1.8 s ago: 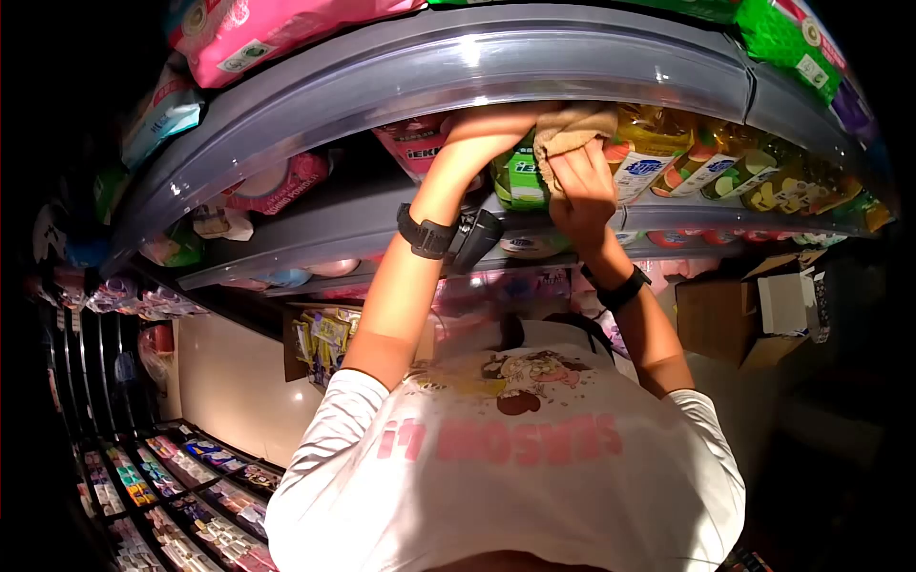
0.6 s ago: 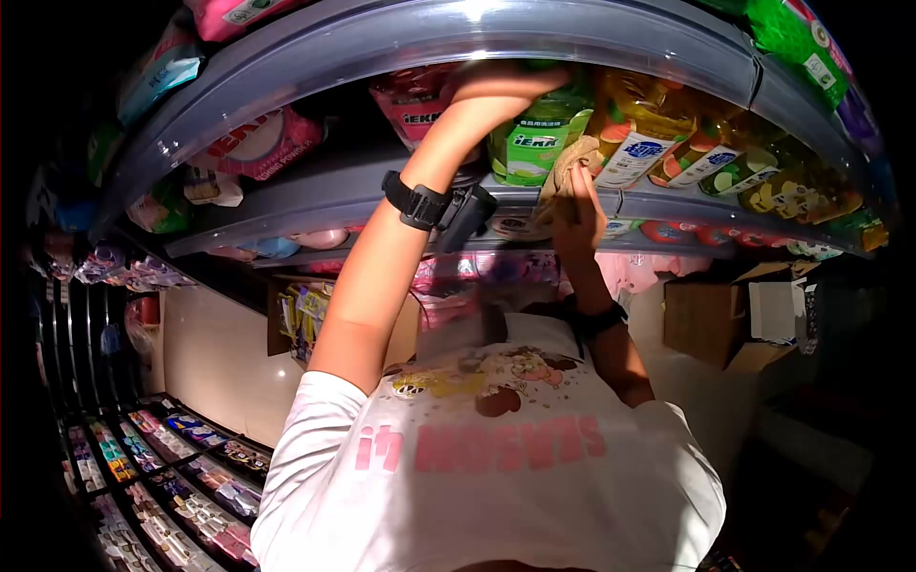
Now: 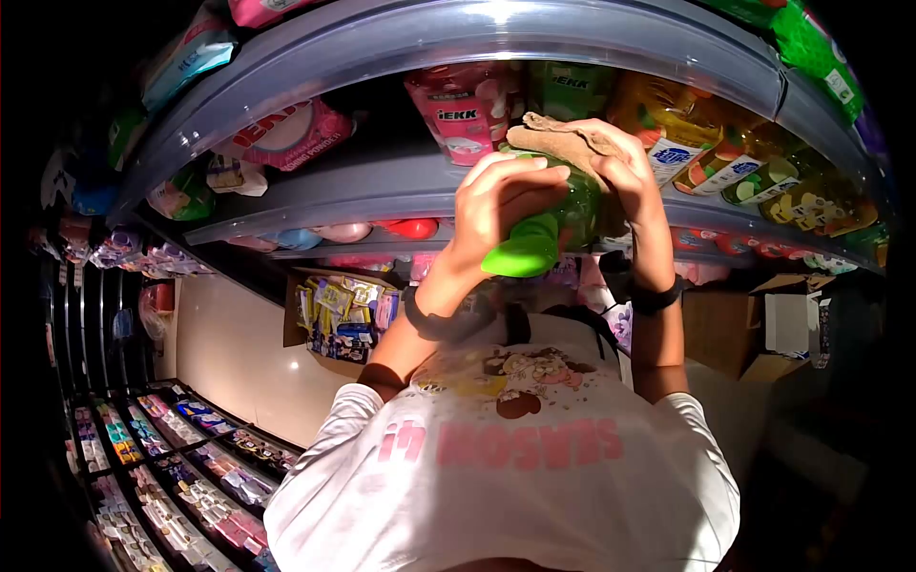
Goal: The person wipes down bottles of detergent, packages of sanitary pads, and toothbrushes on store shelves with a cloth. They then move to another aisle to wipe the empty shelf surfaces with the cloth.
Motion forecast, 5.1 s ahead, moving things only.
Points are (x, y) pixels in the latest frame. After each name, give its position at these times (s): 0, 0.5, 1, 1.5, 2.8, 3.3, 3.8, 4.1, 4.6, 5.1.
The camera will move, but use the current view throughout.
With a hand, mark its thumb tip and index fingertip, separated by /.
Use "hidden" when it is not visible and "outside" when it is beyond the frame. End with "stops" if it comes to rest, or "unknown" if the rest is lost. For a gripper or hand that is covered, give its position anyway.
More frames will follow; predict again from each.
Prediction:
tan cleaning cloth: (561, 144) (515, 176) (523, 140) (537, 122) (610, 288) (626, 253) (571, 275) (594, 265) (608, 284) (530, 318)
green iEKK detergent bottle: (558, 200) (549, 202) (538, 205) (532, 197) (565, 141) (565, 128) stops
left hand: (558, 220)/(559, 186) (528, 253)/(542, 239) (536, 263)/(535, 242) (531, 261)/(533, 234) (616, 70)/(577, 21) (609, 234)/(614, 224) (552, 248)/(555, 214) (518, 261)/(528, 233) (512, 269)/(530, 264) (524, 287)/(533, 265)
right hand: (596, 158)/(564, 128) (553, 189)/(523, 170) (526, 127)/(508, 121) (538, 106)/(521, 109) (619, 285)/(632, 259) (639, 253)/(649, 207) (615, 257)/(598, 218) (679, 227)/(660, 195) (692, 277)/(681, 242) (585, 349)/(577, 307)

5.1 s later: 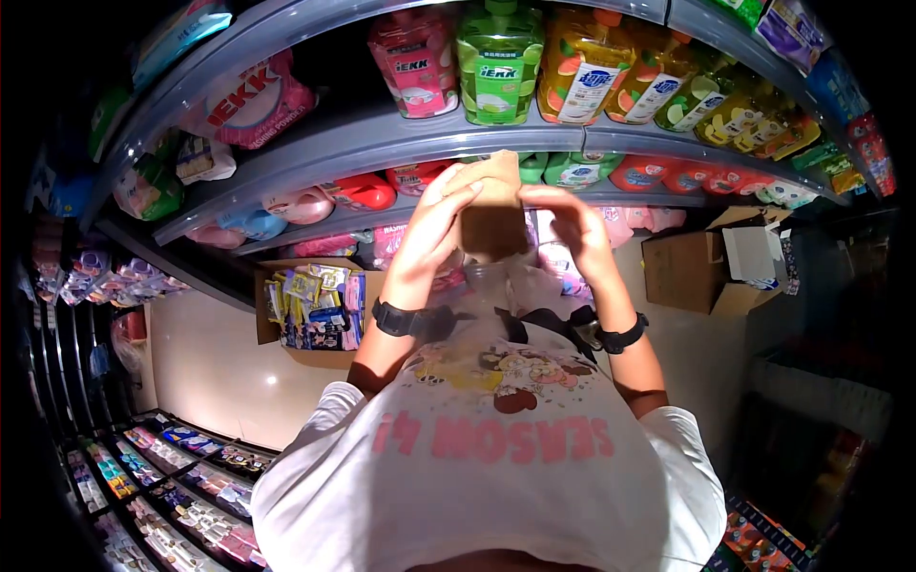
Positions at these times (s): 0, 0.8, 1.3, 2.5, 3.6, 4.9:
tan cleaning cloth: (491, 207) (547, 184) (675, 153) (629, 68) (619, 116) (630, 107)
orange detergent bottle: (584, 69) (584, 69) (592, 82) (612, 92) (578, 106) (586, 113)
left hand: (481, 181)/(486, 165) (552, 133)/(548, 106) (622, 33)/(598, 30) (623, 103)/(618, 75) (606, 171)/(613, 161) (619, 174)/(615, 170)
right hand: (545, 227)/(530, 191) (571, 176)/(544, 166) (694, 164)/(676, 144) (641, 83)/(624, 75) (610, 123)/(593, 120) (638, 128)/(604, 126)

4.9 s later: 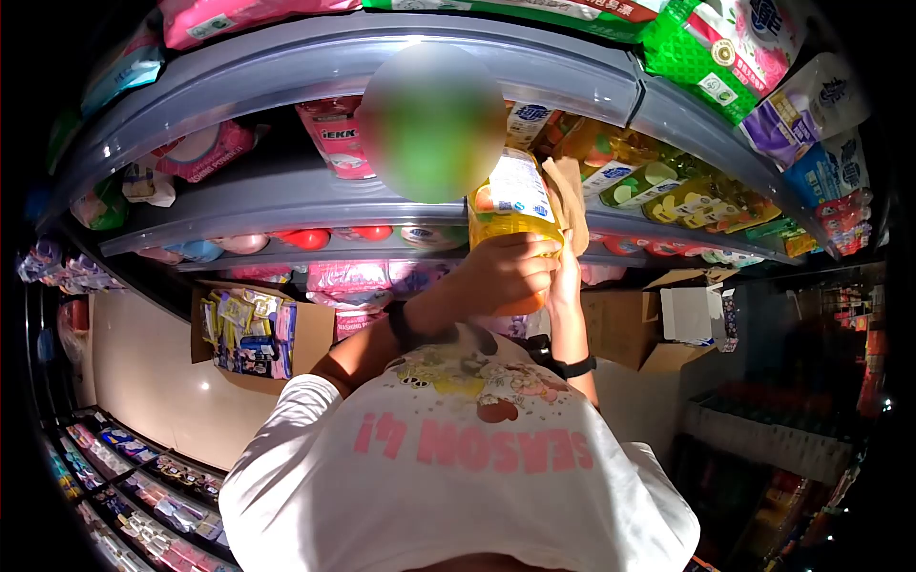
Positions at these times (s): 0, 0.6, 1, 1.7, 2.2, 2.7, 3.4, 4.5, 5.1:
tan cleaning cloth: (570, 197) (567, 275) (594, 179) (558, 172) (621, 216) (692, 197) (640, 190) (620, 191) (668, 180)
orange detergent bottle: (514, 212) (535, 184) (531, 160) (526, 151) (516, 146) stops
orange detergent bottle: (603, 164) (603, 164) (603, 164) (603, 164) (602, 163) (598, 171) (604, 201) (581, 212) (613, 175)
left hand: (538, 282)/(533, 278) (594, 211)/(586, 203) (600, 144)/(578, 126) (557, 141)/(526, 119) (667, 123)/(660, 106) (660, 191)/(664, 169) (632, 228)/(639, 209) (598, 250)/(602, 233) (663, 167)/(657, 149)
right hand: (573, 223)/(538, 213) (615, 238)/(587, 218) (555, 212)/(561, 181) (586, 146)/(569, 138) (657, 225)/(638, 201) (658, 224)/(683, 190) (645, 177)/(636, 175) (633, 206)/(619, 190) (649, 186)/(659, 160)

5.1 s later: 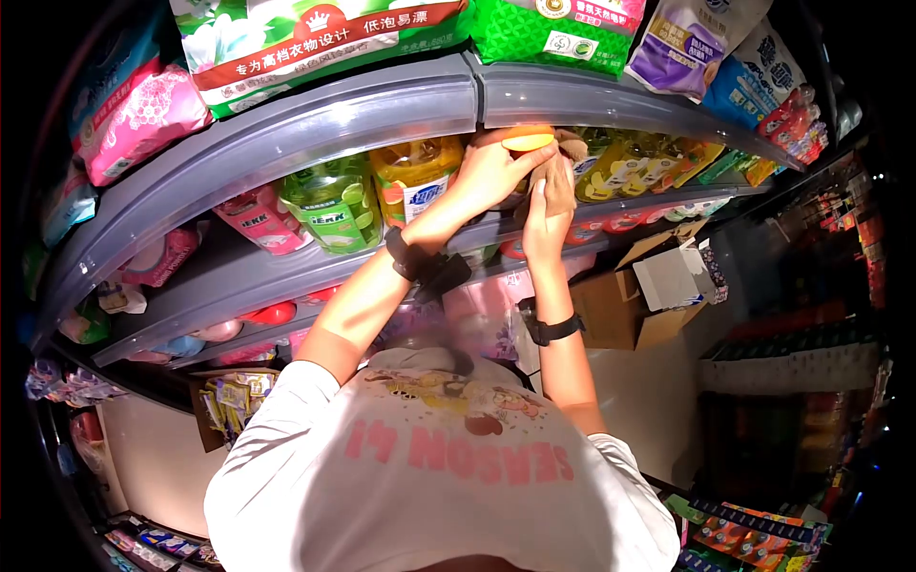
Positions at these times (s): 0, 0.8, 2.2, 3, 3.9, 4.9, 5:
tan cleaning cloth: (563, 160) (501, 205) (500, 218) (620, 191) (644, 172) (547, 156) (528, 152)
lime-green detergent bottle: (590, 152) (590, 152) (590, 152) (590, 152) (608, 174) (593, 215) (592, 213)
left hand: (551, 149)/(545, 133) (539, 119)/(538, 115) (520, 117)/(519, 107) (545, 163)/(527, 128) (636, 166)/(626, 148) (621, 275)/(630, 262) (614, 280)/(631, 261)
right hand: (543, 175)/(548, 143) (474, 243)/(474, 223) (481, 225)/(474, 216) (641, 192)/(633, 172) (642, 162)/(633, 141) (536, 157)/(527, 161) (505, 151)/(495, 155)

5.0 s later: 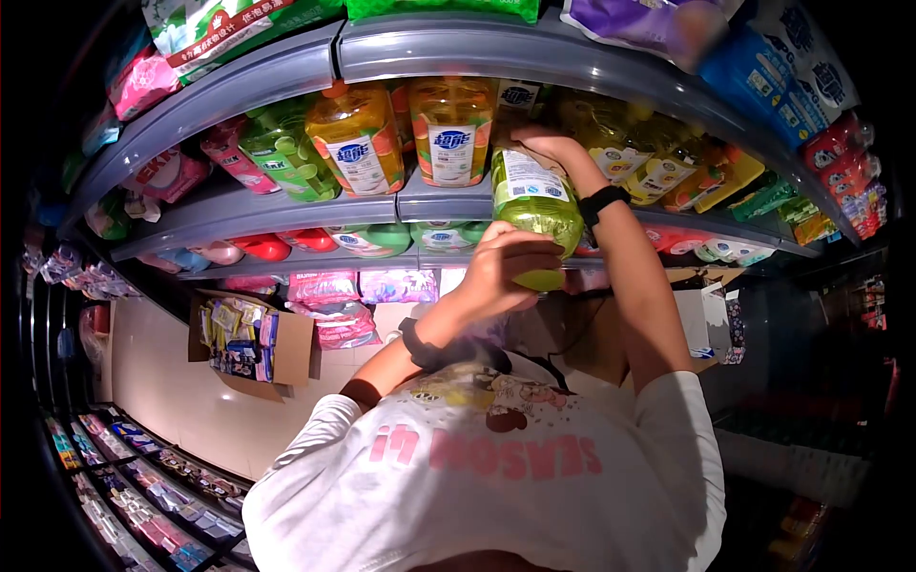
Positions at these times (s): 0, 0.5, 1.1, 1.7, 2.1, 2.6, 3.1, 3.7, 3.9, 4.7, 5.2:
tan cleaning cloth: (524, 137) (518, 204) (571, 171) (516, 193) (478, 210) (588, 233) (630, 261) (685, 145) (647, 159) (660, 167) (674, 172)
lime-green detergent bottle: (535, 197) (529, 192) (531, 200) (533, 195) (532, 191) (540, 155) (537, 143) (540, 134) stops
yellow lemon detergent bottle: (607, 144) (607, 144) (607, 144) (607, 144) (607, 144) (607, 144) (607, 144) (599, 165) (597, 160) (615, 168) (595, 190)
left hand: (538, 280)/(558, 260) (544, 285)/(553, 275) (537, 283)/(539, 267) (552, 272)/(559, 254) (557, 265)/(568, 248) (554, 153)/(549, 121) (562, 86)/(555, 72) (659, 110)/(640, 104) (657, 125)/(636, 91) (647, 188)/(642, 169) (621, 222)/(621, 201)
right hand: (497, 131)/(489, 136) (533, 233)/(505, 210) (575, 177)/(553, 173) (578, 226)/(558, 210) (514, 241)/(510, 224) (602, 230)/(596, 204) (637, 292)/(654, 249) (668, 144)/(700, 129) (629, 170)/(648, 151) (661, 164)/(660, 142) (654, 200)/(658, 173)

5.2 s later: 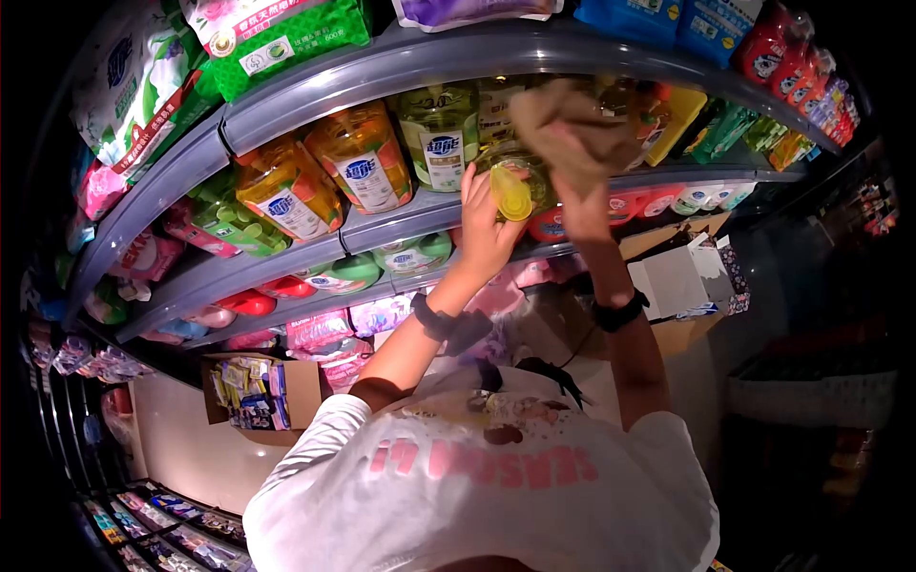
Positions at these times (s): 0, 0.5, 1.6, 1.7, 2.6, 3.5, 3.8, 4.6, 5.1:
tan cleaning cloth: (570, 129) (529, 146) (454, 224) (448, 228) (563, 156) (622, 121) (560, 128) (566, 124) (552, 166)
yellow lemon detergent bottle: (515, 174) (520, 191) (523, 177) (525, 175) (541, 148) (541, 140) (535, 146) (542, 148) (547, 135)
left hand: (528, 199)/(522, 178) (531, 234)/(530, 212) (528, 221)/(532, 193) (531, 215)/(536, 182) (541, 154)/(539, 107) (529, 155)/(528, 109) (531, 156)/(524, 101) (529, 151)/(529, 118) (564, 106)/(550, 103)
right hand: (555, 165)/(554, 135) (535, 139)/(524, 141) (562, 209)/(539, 192) (554, 202)/(528, 186) (583, 123)/(562, 118) (638, 85)/(629, 84) (544, 122)/(531, 108) (573, 119)/(553, 110) (502, 176)/(511, 157)

